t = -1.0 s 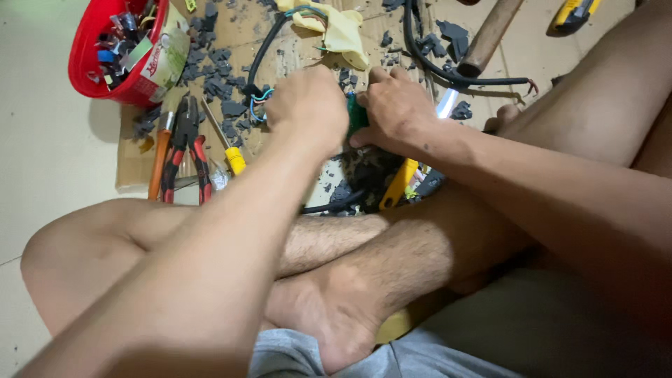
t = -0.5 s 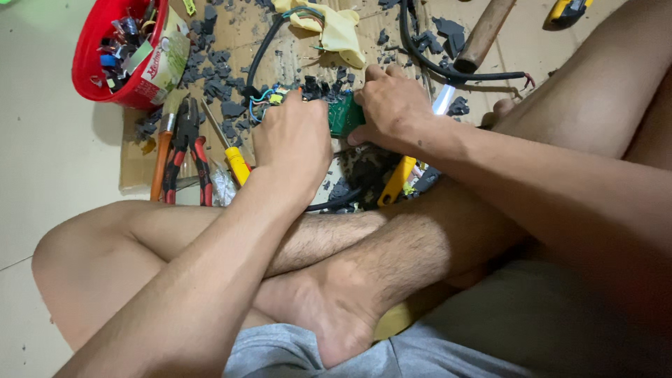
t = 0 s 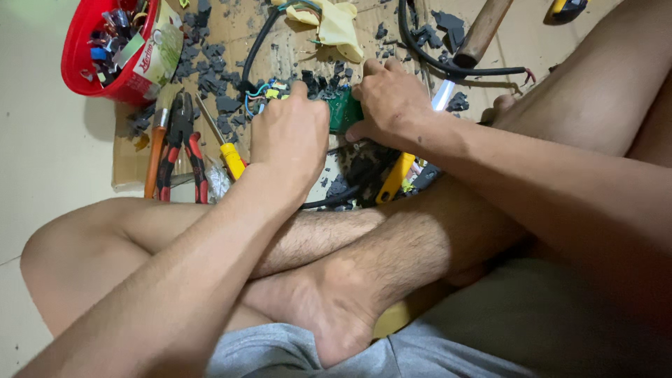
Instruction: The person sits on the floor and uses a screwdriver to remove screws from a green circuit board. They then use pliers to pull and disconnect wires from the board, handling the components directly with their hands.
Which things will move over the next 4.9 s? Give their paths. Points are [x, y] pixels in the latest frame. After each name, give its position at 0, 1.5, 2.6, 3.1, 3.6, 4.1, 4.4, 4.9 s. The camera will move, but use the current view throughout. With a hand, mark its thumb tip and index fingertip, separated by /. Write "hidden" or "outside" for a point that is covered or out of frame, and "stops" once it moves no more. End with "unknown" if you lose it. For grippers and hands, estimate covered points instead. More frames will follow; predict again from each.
small orange-handled brush: hidden [319, 100] hidden hidden [322, 112] [297, 88] [296, 88] [298, 81]
left hand: [306, 130]/[309, 132] [315, 124]/[321, 104] [318, 118]/[326, 111] [322, 122]/[325, 129] [325, 104]/[329, 98] [303, 128]/[311, 127] [323, 122]/[325, 112] [310, 97]/[310, 110]

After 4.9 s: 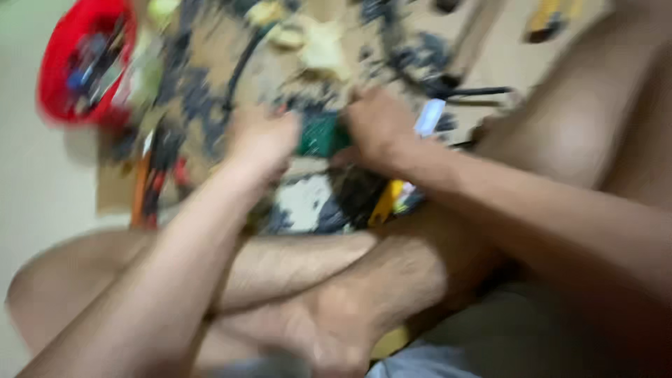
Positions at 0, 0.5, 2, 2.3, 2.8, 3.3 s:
small orange-handled brush: [280, 110] hidden [292, 143] [290, 129] [295, 121] [293, 120]
left hand: [294, 126]/[294, 137] [297, 151]/[302, 154] [286, 148]/[291, 161] [279, 126]/[280, 142] [286, 111]/[281, 133] [285, 111]/[279, 127]

